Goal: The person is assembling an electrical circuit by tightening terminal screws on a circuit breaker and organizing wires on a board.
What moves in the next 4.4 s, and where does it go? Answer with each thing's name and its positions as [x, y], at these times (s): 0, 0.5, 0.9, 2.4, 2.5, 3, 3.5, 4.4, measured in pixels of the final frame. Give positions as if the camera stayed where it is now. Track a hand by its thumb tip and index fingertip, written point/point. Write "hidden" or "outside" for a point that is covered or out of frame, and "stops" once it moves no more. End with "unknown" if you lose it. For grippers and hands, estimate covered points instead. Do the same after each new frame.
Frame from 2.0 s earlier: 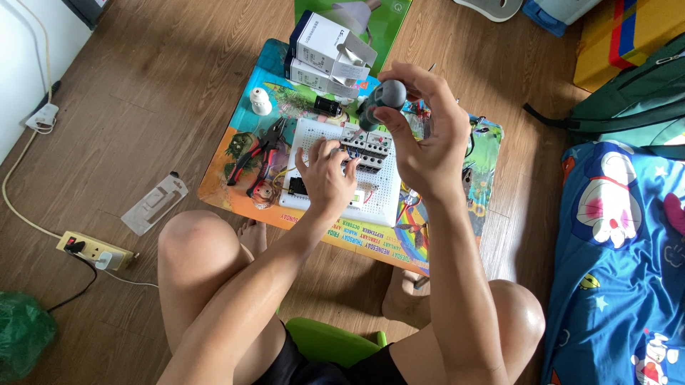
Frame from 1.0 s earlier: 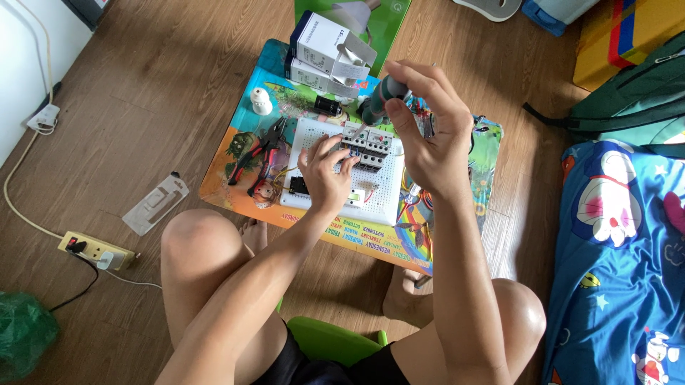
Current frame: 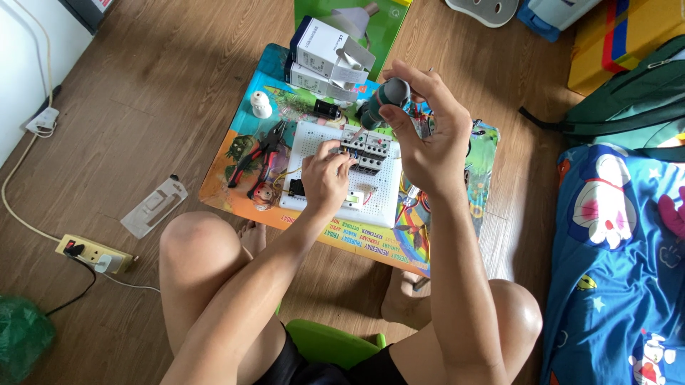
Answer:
grey and teal screwdriver: [377, 108] [379, 109] [380, 110] [375, 103] [374, 100] [383, 102] [365, 98] [371, 105]
left hand: [350, 158]/[350, 158] [349, 154]/[344, 151] [350, 160]/[356, 116] [352, 159]/[356, 106] [352, 158]/[356, 106] [353, 158]/[358, 109] [353, 156]/[358, 116] [353, 156]/[357, 115]
right hand: [377, 112]/[391, 67] [385, 110]/[394, 71] [390, 111]/[390, 77] [374, 103]/[382, 63] [364, 100]/[378, 65] [393, 103]/[398, 61] [371, 101]/[367, 71] [364, 97]/[381, 70]

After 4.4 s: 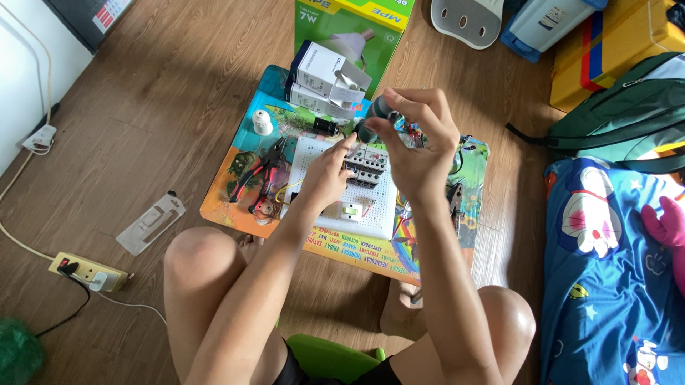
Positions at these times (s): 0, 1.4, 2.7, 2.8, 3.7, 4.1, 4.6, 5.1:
right hand: [364, 116]/[380, 92] [373, 113]/[393, 94] [382, 121]/[382, 91] [378, 120]/[391, 88] [378, 115]/[395, 84] [380, 122]/[382, 89] [376, 120]/[380, 90] [364, 120]/[385, 86]

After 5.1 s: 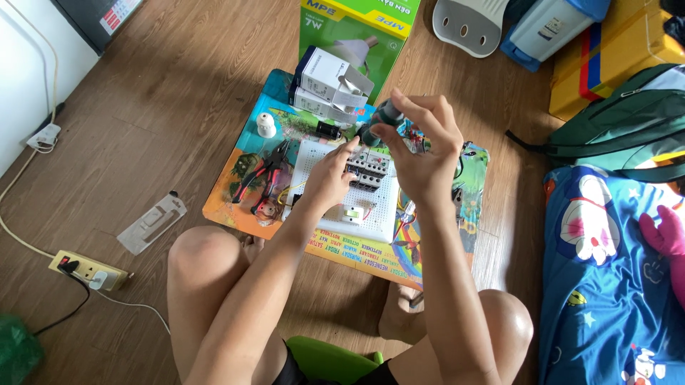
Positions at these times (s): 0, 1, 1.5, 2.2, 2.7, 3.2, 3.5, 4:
right hand: [368, 124]/[390, 90] [380, 126]/[388, 94] [370, 124]/[389, 98] [367, 118]/[383, 92] [380, 132]/[382, 96] [377, 113]/[398, 86] [376, 125]/[382, 95] [367, 119]/[386, 89]

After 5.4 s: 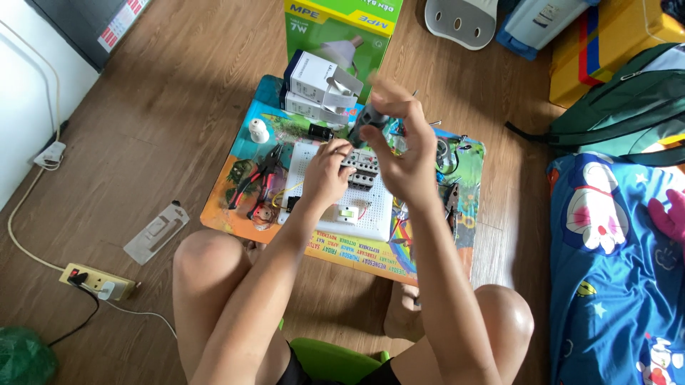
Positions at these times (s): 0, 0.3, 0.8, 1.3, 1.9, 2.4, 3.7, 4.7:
grey and teal screwdriver: [365, 125] [364, 125] [363, 119] [373, 118] [371, 113] [375, 112] [551, 154] [438, 166]
left hand: [356, 168]/[352, 152] [358, 165]/[354, 150] [355, 163]/[354, 150] [357, 165]/[353, 147] [350, 166]/[352, 146] [350, 167]/[350, 155] [323, 178]/[316, 147] [302, 247]/[310, 202]
right hand: [361, 125]/[370, 105] [356, 127]/[370, 105] [343, 117]/[359, 99] [366, 124]/[370, 90] [358, 115]/[372, 87] [344, 119]/[383, 72] [519, 140]/[549, 116] [432, 180]/[437, 168]

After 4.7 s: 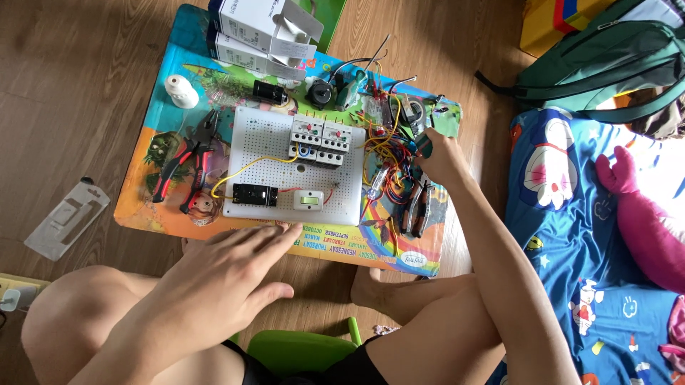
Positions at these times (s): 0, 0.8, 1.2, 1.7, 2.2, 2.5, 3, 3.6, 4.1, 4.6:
grey and teal screwdriver: [424, 145] [439, 140] [445, 143] [429, 143] [405, 142] [429, 137] [443, 140] [438, 177] [430, 174] [446, 175]
left hand: [288, 285]/[292, 225] [288, 288]/[293, 224] [286, 277]/[290, 217] [292, 275]/[296, 217] [294, 272]/[299, 218] [298, 273]/[302, 217] [315, 274]/[324, 216] [340, 274]/[346, 216] [339, 271]/[344, 217] [331, 261]/[336, 213]
right hand: [417, 161]/[422, 148] [426, 152]/[431, 136] [426, 153]/[431, 137] [413, 154]/[418, 143] [396, 154]/[398, 132] [419, 147]/[420, 122] [435, 152]/[439, 139] [409, 191]/[416, 178] [404, 182]/[403, 165] [423, 181]/[428, 169]

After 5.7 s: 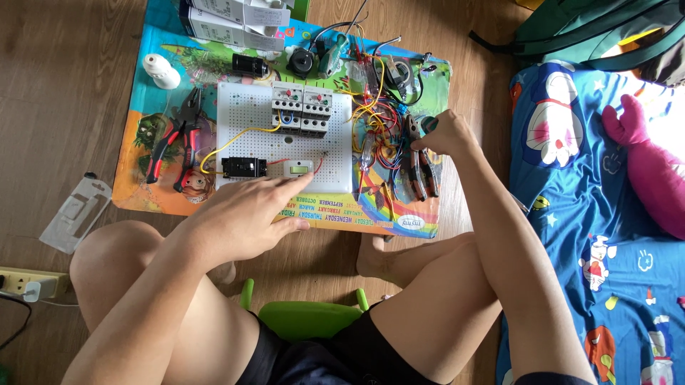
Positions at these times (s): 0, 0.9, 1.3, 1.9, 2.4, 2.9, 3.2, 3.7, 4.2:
grey and teal screwdriver: [432, 127] [409, 161] [413, 158] [406, 164] [400, 137] [411, 126] [407, 148] [394, 182] [389, 184]
short wire with blue terminal: hidden hidden hidden hidden hidden hidden [366, 158] [336, 160] [341, 165]
left hand: [299, 218]/[307, 172] [298, 220]/[308, 171] [295, 217]/[305, 168] [290, 211]/[302, 158] [282, 212]/[291, 160] [312, 195]/[319, 162] [362, 179]/[358, 159] [339, 165]/[342, 167] [341, 174]/[342, 171]
right hand: [414, 146]/[433, 133] [389, 163]/[380, 152] [398, 161]/[390, 148] [390, 163]/[382, 151] [393, 155]/[399, 145] [400, 144]/[399, 134] [381, 156]/[378, 143] [358, 166]/[362, 158] [359, 159]/[361, 152]

